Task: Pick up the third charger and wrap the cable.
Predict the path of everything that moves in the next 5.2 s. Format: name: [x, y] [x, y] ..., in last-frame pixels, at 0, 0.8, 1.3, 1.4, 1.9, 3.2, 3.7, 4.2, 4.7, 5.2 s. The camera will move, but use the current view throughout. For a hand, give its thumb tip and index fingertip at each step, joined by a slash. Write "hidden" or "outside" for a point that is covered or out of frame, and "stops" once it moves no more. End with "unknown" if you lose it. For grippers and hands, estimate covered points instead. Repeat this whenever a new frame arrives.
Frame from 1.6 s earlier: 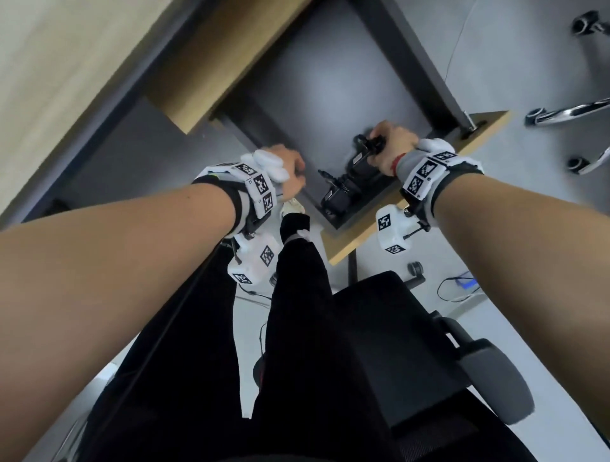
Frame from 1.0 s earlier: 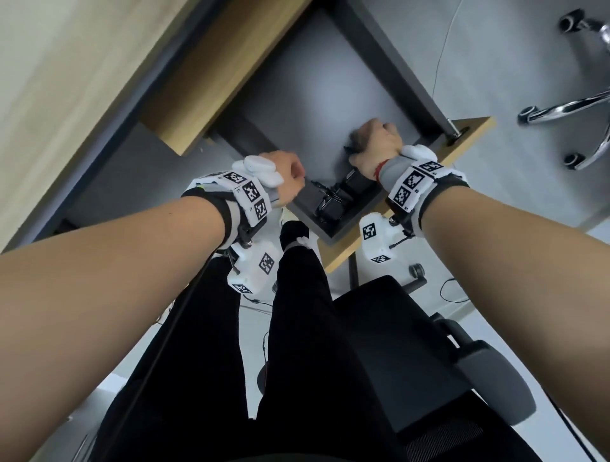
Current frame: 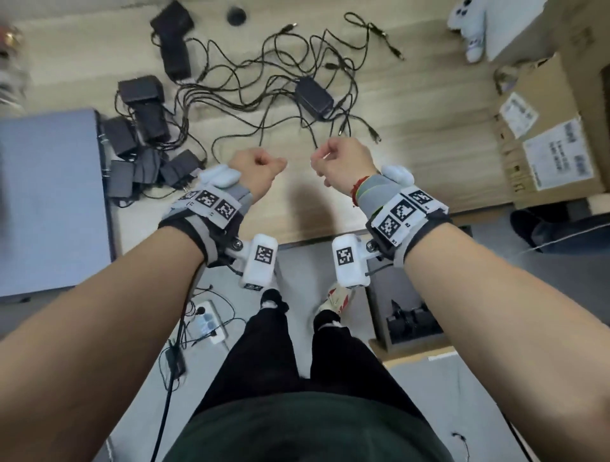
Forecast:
black charger with cable: [179, 168] [181, 165] [184, 95] [180, 68] outside outside outside outside outside outside
left hand: [285, 157]/[272, 171] [195, 184]/[187, 167] [223, 120]/[205, 104] [226, 90]/[202, 75] outside outside outside outside outside outside
right hand: [315, 160]/[314, 163] [219, 153]/[216, 157] [242, 116]/[210, 62] [244, 92]/[198, 38] outside outside outside outside outside outside

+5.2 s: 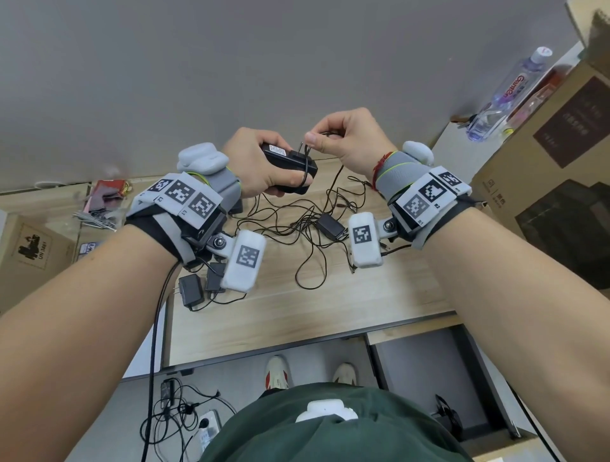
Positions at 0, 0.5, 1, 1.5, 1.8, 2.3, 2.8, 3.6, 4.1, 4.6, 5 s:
black charger with cable: [290, 167] [276, 138] [269, 170] [288, 158] [272, 143] [269, 176] [287, 160] [268, 172] [286, 155] [260, 147] [264, 167]
left hand: [311, 179]/[295, 162] [299, 140]/[278, 132] [290, 180]/[273, 164] [308, 168]/[288, 153] [294, 146]/[264, 140] [291, 188]/[264, 171] [305, 172]/[281, 154] [290, 183]/[264, 165] [307, 163]/[279, 148] [283, 148]/[253, 144] [280, 175]/[259, 160]
right hand: [305, 137]/[310, 144] [284, 173]/[277, 187] [292, 147]/[294, 158] [302, 152]/[301, 165] [277, 177]/[273, 186] [287, 146]/[286, 152] [300, 162]/[295, 169] [288, 150]/[289, 158] [300, 155]/[304, 171] [281, 187]/[279, 202] [282, 178]/[288, 189]

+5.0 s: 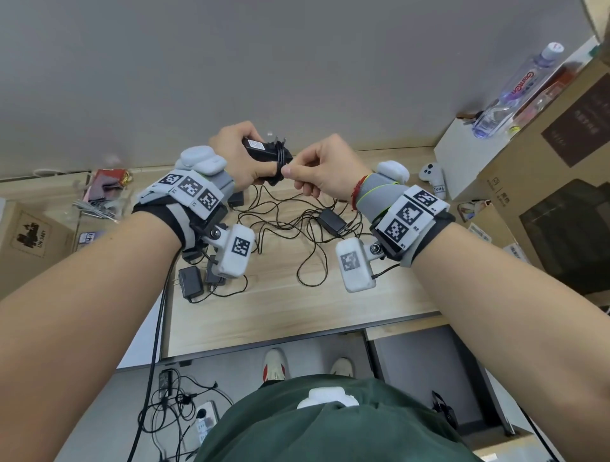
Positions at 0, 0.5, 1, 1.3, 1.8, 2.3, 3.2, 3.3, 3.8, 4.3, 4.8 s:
black charger with cable: [268, 158] [273, 163] [270, 153] [278, 153] [283, 153] [278, 156] [278, 166] [279, 168] [292, 182] [294, 179] [310, 190]
left hand: [284, 167]/[262, 151] [291, 174]/[286, 147] [275, 148]/[273, 139] [276, 149]/[276, 135] [284, 148]/[280, 135] [274, 149]/[282, 153] [294, 135]/[287, 164] [299, 143]/[291, 165] [310, 187]/[302, 179] [307, 186]/[302, 176] [318, 191]/[308, 185]
right hand: [286, 171]/[292, 182] [296, 159]/[294, 155] [282, 169]/[297, 153] [284, 164]/[299, 153] [291, 153]/[306, 151] [288, 163]/[295, 139] [300, 153]/[304, 148] [307, 148]/[309, 145] [319, 138]/[322, 136] [309, 165]/[310, 169] [331, 190]/[315, 195]

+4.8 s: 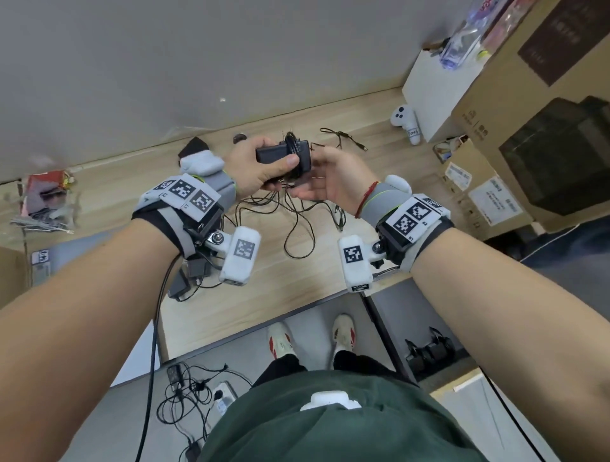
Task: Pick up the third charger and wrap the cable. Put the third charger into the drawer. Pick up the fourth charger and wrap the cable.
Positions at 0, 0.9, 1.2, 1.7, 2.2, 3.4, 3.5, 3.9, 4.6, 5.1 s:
black charger with cable: [284, 159] [464, 265] [476, 308] [480, 337] [470, 339] hidden hidden hidden hidden hidden
black charger with cable: [198, 264] [198, 264] [198, 264] [198, 264] [198, 264] [198, 264] [198, 264] [210, 264] [230, 266] [248, 259]
left hand: [293, 159]/[280, 154] [421, 280]/[410, 253] [439, 326]/[440, 295] [428, 352]/[427, 346] [435, 350]/[437, 347] [356, 260]/[356, 260] [337, 255]/[335, 253] [234, 256]/[221, 245] [227, 263]/[208, 253] [225, 258]/[213, 247]
right hand: [307, 155]/[291, 163] [417, 256]/[415, 261] [450, 303]/[452, 304] [467, 336]/[471, 327] [463, 340]/[463, 330] [373, 255]/[371, 258] [357, 250]/[356, 253] [267, 245]/[267, 248] [233, 265]/[233, 257] [245, 272]/[261, 256]

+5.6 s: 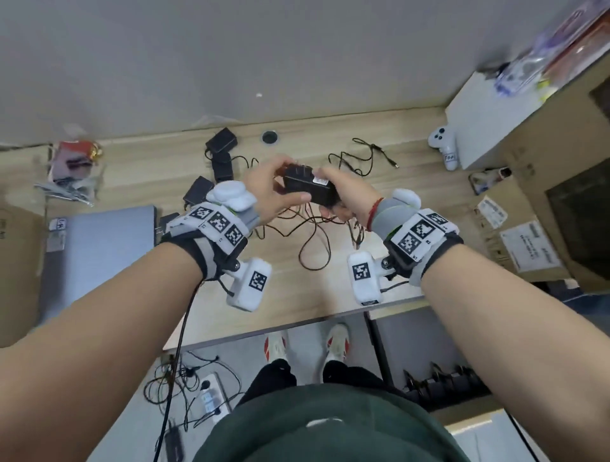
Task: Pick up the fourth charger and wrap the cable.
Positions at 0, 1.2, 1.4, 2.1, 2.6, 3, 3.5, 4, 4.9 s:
black charger with cable: [311, 185] [293, 100] [306, 117] [304, 112] [279, 107] [311, 145] [316, 131] [280, 121] [312, 136]
left hand: [310, 196]/[297, 168] [310, 79]/[302, 108] [325, 106]/[310, 127] [322, 100]/[306, 105] [302, 108]/[277, 94] [323, 157]/[308, 133] [331, 142]/[316, 119] [300, 126]/[278, 107] [325, 151]/[312, 128]
right hand: [314, 168]/[313, 190] [317, 152]/[324, 173] [337, 127]/[347, 147] [327, 106]/[329, 134] [320, 126]/[323, 142] [329, 106]/[338, 112] [334, 111]/[326, 127] [303, 152]/[299, 164] [327, 104]/[329, 134]

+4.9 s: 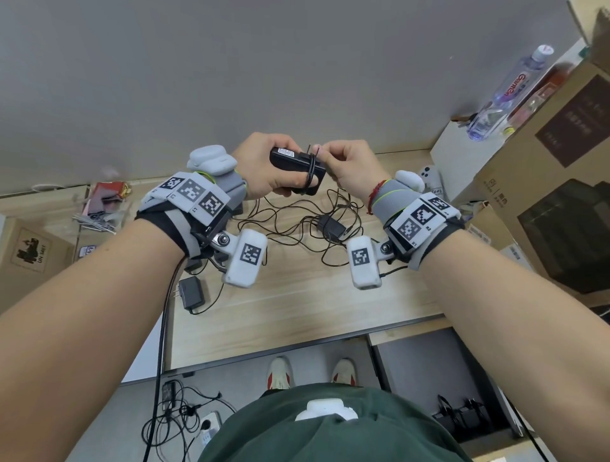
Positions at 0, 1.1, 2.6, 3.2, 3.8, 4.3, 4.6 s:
black charger with cable: [298, 169] [296, 170] [298, 172] [283, 145] [272, 163] [275, 164] [274, 158]
left hand: [312, 181]/[302, 166] [302, 182]/[298, 165] [305, 185]/[295, 166] [298, 147]/[280, 141] [287, 170]/[270, 156] [286, 171]/[281, 141] [280, 154]/[273, 140]
right hand: [314, 149]/[316, 170] [318, 130]/[318, 134] [315, 141]/[318, 150] [295, 176]/[289, 189] [292, 170]/[289, 170] [298, 166]/[292, 165] [286, 175]/[300, 160]

